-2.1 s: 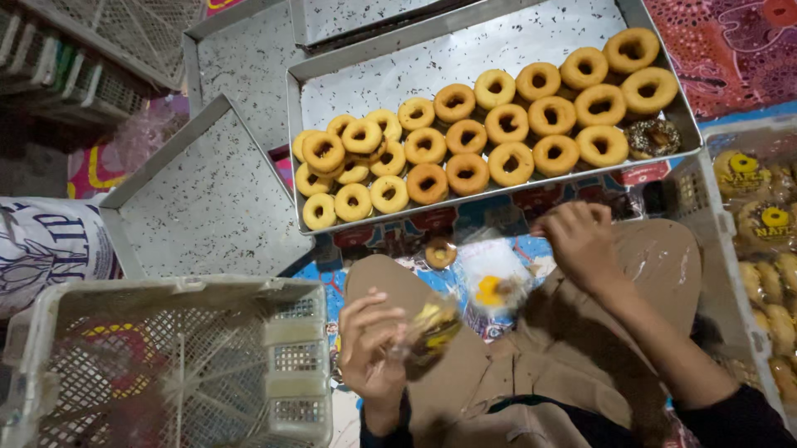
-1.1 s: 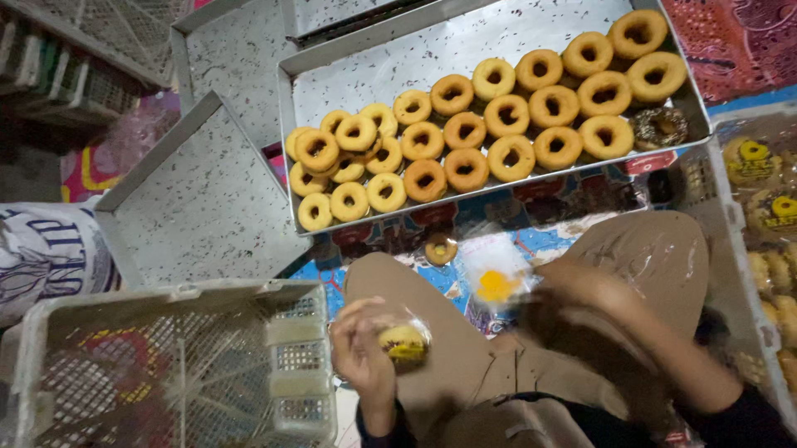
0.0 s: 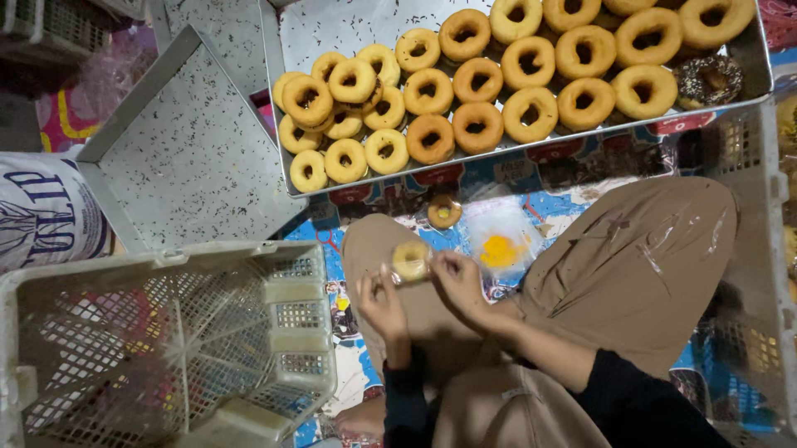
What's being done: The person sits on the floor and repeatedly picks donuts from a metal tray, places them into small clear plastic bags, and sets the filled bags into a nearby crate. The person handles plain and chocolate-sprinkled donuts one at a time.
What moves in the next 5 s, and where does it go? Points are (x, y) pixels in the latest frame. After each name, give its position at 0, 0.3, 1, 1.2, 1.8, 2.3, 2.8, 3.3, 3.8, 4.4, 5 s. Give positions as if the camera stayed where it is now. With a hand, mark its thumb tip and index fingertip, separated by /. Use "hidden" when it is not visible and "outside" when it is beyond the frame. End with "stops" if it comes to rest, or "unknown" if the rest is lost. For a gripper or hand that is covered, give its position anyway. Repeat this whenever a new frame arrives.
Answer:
bagged donut: (411, 260) (426, 255) (438, 215) (438, 215) (438, 215) (438, 215) (438, 215) (438, 215) (438, 215) hidden hidden
chocolate-sprinkled donut: (351, 81) (351, 81) (351, 81) (351, 81) (372, 143) (410, 245) (515, 330) (507, 315) (433, 288) (437, 221) (439, 212)
clear plastic bag with yellow logo: hidden hidden (481, 214) (381, 228) (359, 246) (398, 240) (515, 329) (507, 313) (432, 286) (437, 221) (439, 212)
left hand: (385, 268)/(388, 274) (403, 251)/(397, 257) (515, 264)/(520, 240) (349, 238)/(360, 220) (322, 248)/(340, 234) (380, 237)/(376, 204) (488, 294)/(483, 274) (490, 317)/(485, 309) (405, 236)/(405, 233) (414, 221)/(411, 226) (516, 252)/(525, 235)
right hand: (432, 268)/(431, 274) (484, 247)/(484, 243) (490, 266)/(477, 233) (397, 299)/(383, 255) (385, 172)/(377, 118) (438, 283)/(421, 233) (517, 287)/(503, 268) (508, 341)/(502, 325) (464, 263)/(453, 232) (496, 236)/(496, 223) (516, 263)/(507, 246)

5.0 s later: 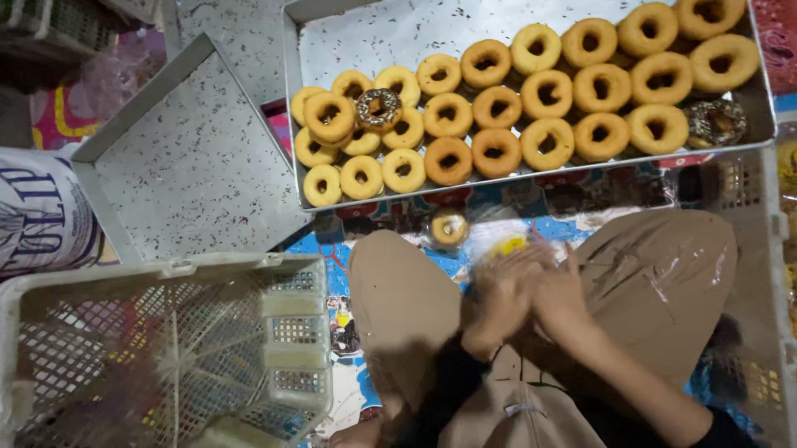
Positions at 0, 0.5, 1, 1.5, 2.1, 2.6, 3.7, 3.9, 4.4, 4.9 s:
chocolate-sprinkled donut: (379, 108) (379, 108) (379, 108) (387, 108) (453, 251) (512, 336) (441, 335) (420, 268) (428, 338) (422, 280)
clear plastic bag with yellow logo: (508, 248) (586, 208) (492, 230) (361, 262) (443, 245) (498, 320) (436, 325) (416, 265) (425, 337) (421, 282)
left hand: (532, 271)/(542, 255) (516, 237)/(511, 243) (445, 246)/(464, 218) (332, 262)/(343, 242) (418, 251)/(420, 219) (453, 278)/(477, 257) (417, 279)/(412, 278) (391, 278)/(387, 279) (395, 305)/(394, 303) (404, 299)/(403, 299)
right hand: (528, 281)/(519, 265) (582, 243)/(584, 228) (494, 292)/(492, 257) (399, 131)/(410, 91) (470, 275)/(474, 235) (511, 331)/(501, 314) (496, 317)/(475, 279) (439, 273)/(448, 273) (438, 352)/(441, 337) (445, 292)/(452, 277)

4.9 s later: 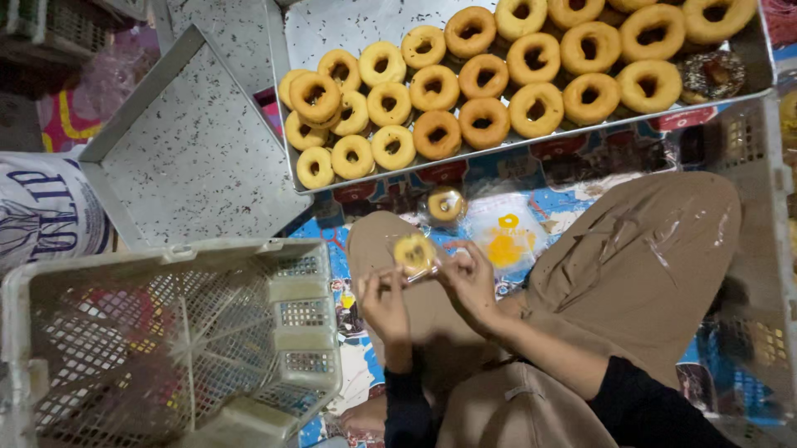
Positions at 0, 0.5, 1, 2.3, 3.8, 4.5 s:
bagged donut: hidden (443, 206) (457, 217) (448, 208) outside outside
chocolate-sprinkled donut: (446, 204) (478, 264) (508, 252) hidden hidden hidden
chocolate-sprinkled donut: (415, 254) (479, 251) (509, 236) (765, 177) (793, 224) (793, 224)
clear plastic bag with yellow logo: (446, 204) (478, 264) (508, 252) hidden hidden hidden
clear plastic bag with yellow logo: (415, 256) (479, 251) (508, 236) (760, 177) (793, 224) (793, 224)
left hand: (398, 273)/(397, 273) (421, 229)/(416, 226) (450, 215)/(459, 207) (452, 215)/(444, 197) (442, 209)/(465, 209) (480, 236)/(454, 215)
right hand: (438, 264)/(444, 249) (475, 257)/(475, 236) (505, 241)/(506, 216) (778, 171)/outside outside (505, 194)/(505, 186)

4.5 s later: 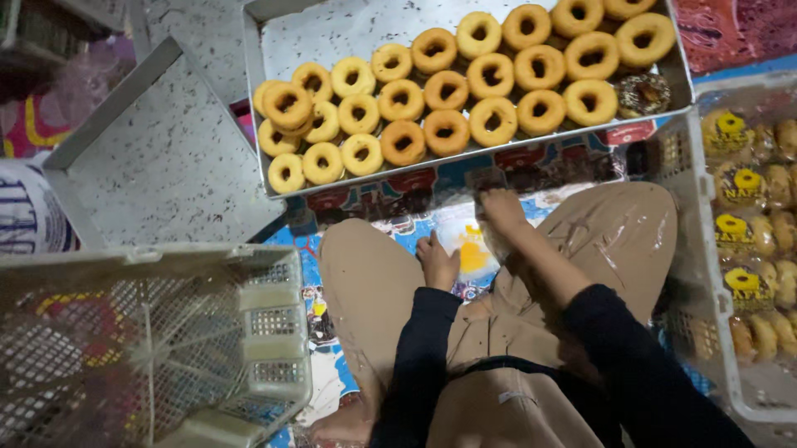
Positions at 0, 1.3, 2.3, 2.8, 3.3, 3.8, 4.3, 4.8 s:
golden donut with chocolate topping: (590, 102) (584, 99) (430, 247) (467, 241) (472, 267) (433, 301) (376, 250) (404, 211)
clear plastic bag with yellow logo: hidden (426, 231) (425, 241) (462, 254) (473, 271) (436, 302) (379, 256) (405, 212)
left hand: (458, 250)/(432, 229) (399, 226)/(415, 215) (421, 248)/(404, 214) (431, 251)/(400, 223) (469, 302)/(469, 293) (412, 327)/(410, 318) (362, 265)/(361, 272) (400, 209)/(389, 214)
right hand: (481, 208)/(480, 201) (566, 122)/(596, 104) (451, 260)/(455, 247) (460, 259)/(466, 243) (491, 290)/(478, 279) (516, 233)/(498, 219) (404, 263)/(408, 267) (461, 239)/(459, 228)

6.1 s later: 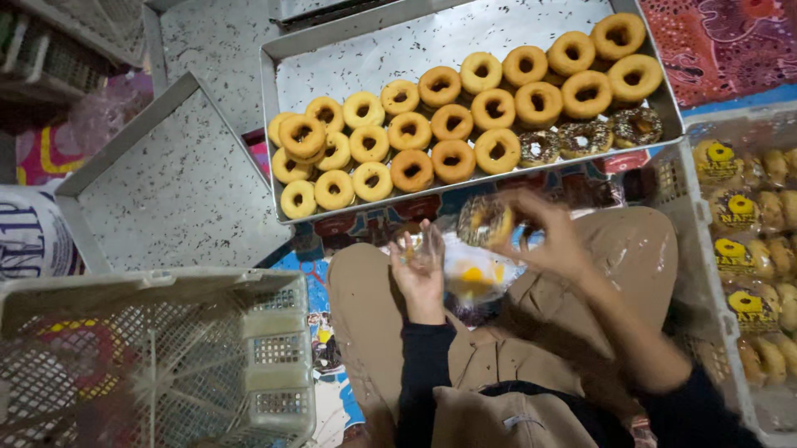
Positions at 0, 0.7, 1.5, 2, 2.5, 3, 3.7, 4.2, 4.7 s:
golden donut with chocolate topping: (415, 243) (415, 243) (415, 243) (415, 243) (417, 239) (461, 249) (524, 263) hidden hidden
golden donut with chocolate topping: (484, 221) (478, 322) (440, 337) (400, 297) (478, 256) (507, 252) (551, 250) (716, 229) (761, 371)
clear plastic bag with yellow logo: hidden (412, 241) (412, 241) (412, 241) (417, 239) (462, 249) (528, 263) hidden hidden
clear plastic bag with yellow logo: (420, 249) (469, 324) (445, 339) (400, 298) (478, 255) (512, 249) (560, 251) (736, 231) (764, 371)
left hand: (389, 245)/(402, 233) (427, 276)/(445, 262) (414, 327)/(416, 332) (375, 297)/(372, 304) (422, 247)/(424, 230) (441, 241)/(463, 239) (511, 271)/(517, 243) (545, 271)/(544, 223) (450, 251)/(462, 244)
right hand: (495, 247)/(500, 199) (471, 313)/(457, 302) (544, 214)/(545, 199) (412, 290)/(422, 303) (468, 266)/(470, 248) (497, 263)/(495, 229) (528, 267)/(549, 202) (649, 245)/(669, 201) (778, 433)/(795, 423)

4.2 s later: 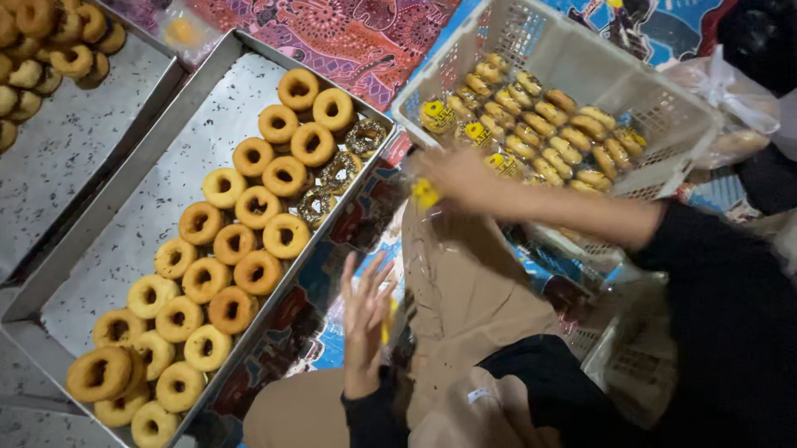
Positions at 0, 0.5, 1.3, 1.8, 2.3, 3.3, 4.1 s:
golden donut with chocolate topping: (427, 190) (576, 215) (543, 234) stops
golden donut: (285, 235) (285, 235) (285, 235) (285, 235) (281, 233) (343, 392) outside
clear plastic bag with yellow logo: (427, 190) (576, 215) (543, 234) stops
clear plastic bag with yellow logo: hidden hidden (366, 328) (334, 309) (291, 372) (330, 393) (278, 447)
left hand: (376, 302)/(355, 260) (324, 332)/(332, 314) (330, 321)/(312, 341) (330, 333)/(326, 316) (263, 388)/(269, 373) (291, 387)/(292, 368) outside
right hand: (439, 204)/(418, 170) (630, 234)/(632, 218) (360, 313)/(362, 311) (357, 353)/(321, 328) (267, 245)/(292, 210) (336, 389)/(322, 388) (349, 276)/(328, 262)

